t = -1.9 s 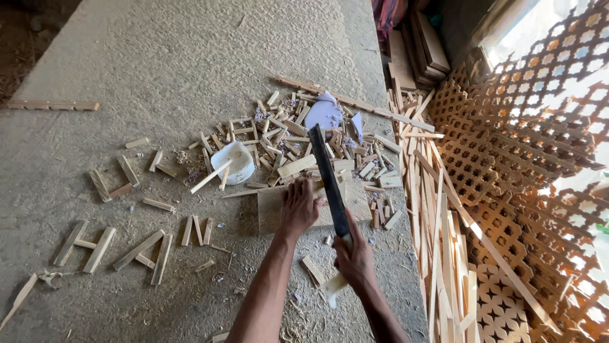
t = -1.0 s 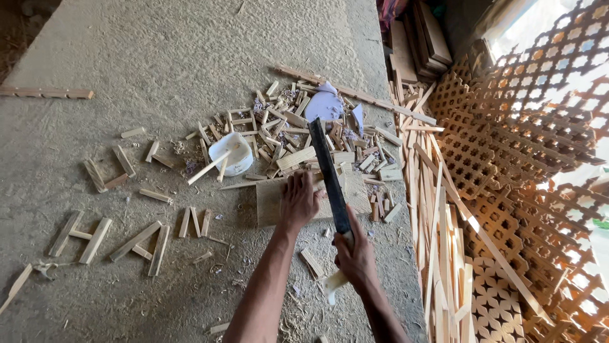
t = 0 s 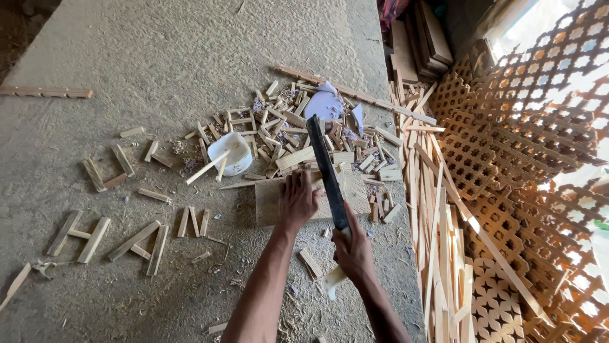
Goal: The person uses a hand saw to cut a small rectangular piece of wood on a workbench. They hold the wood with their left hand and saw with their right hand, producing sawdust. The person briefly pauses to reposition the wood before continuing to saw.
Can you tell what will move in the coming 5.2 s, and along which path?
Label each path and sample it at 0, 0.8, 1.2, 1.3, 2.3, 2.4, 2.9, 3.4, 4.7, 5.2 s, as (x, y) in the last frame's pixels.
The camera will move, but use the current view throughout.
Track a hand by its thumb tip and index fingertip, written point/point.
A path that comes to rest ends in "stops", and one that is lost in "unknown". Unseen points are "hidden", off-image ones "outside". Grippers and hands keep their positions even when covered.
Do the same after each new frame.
hand saw with pale handle: (331, 187) (366, 221) (399, 192) (403, 190) (401, 191) (420, 183) (366, 203) (324, 194) (324, 182) (326, 188)
right hand: (338, 234)/(348, 205) (390, 260)/(401, 226) (449, 204)/(447, 173) (452, 202)/(447, 175) (446, 214)/(447, 196) (460, 208)/(456, 202) (379, 249)/(385, 236) (342, 245)/(342, 231) (336, 228)/(331, 199) (345, 246)/(332, 207)

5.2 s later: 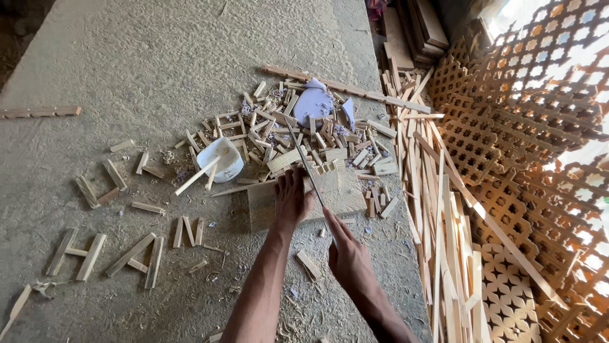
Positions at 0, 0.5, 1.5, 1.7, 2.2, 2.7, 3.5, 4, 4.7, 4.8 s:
hand saw with pale handle: (314, 189) (315, 193) (306, 175) (315, 194) (309, 182) (304, 167) (310, 179) (307, 169) (326, 213) (328, 217)
right hand: (337, 246)/(320, 207) (338, 248)/(328, 215) (329, 230)/(314, 189) (340, 248)/(327, 214) (333, 236)/(318, 199) (323, 224)/(308, 183) (334, 236)/(321, 197) (327, 220)/(313, 178) (355, 286)/(342, 245) (360, 294)/(346, 248)

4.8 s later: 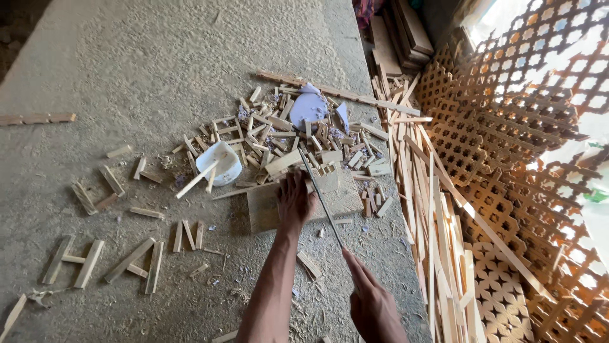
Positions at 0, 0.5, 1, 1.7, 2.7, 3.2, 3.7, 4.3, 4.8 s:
hand saw with pale handle: (328, 217) (340, 224) (333, 217) (319, 196) (332, 189) (352, 187) (348, 221) (342, 202) (339, 201)
right hand: (361, 291)/(346, 247) (355, 281)/(362, 233) (351, 275)/(351, 244) (336, 239)/(330, 209) (339, 229)/(330, 179) (363, 209)/(353, 165) (371, 270)/(368, 244) (360, 249)/(365, 229) (358, 249)/(364, 218)

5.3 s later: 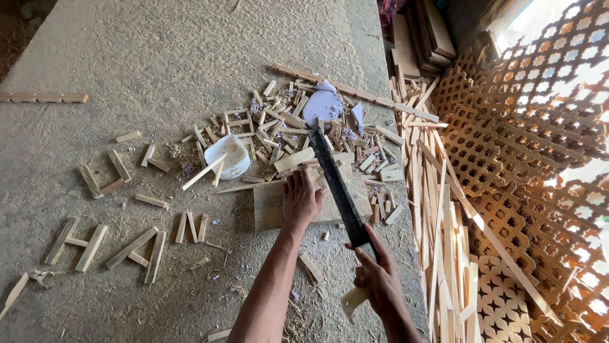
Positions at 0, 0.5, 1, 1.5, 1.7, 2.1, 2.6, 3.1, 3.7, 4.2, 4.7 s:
hand saw with pale handle: (344, 205) (361, 197) (350, 205) (349, 205) (348, 201) (347, 202) (345, 195) (357, 193) (343, 201) (370, 195) (345, 198)
right hand: (357, 252)/(368, 223) (372, 257)/(383, 227) (365, 262)/(375, 233) (363, 260)/(374, 232) (366, 257)/(374, 229) (363, 255)/(371, 226) (360, 244)/(368, 217) (371, 246)/(378, 215) (356, 245)/(365, 218) (377, 246)/(389, 218) (356, 247)/(364, 220)

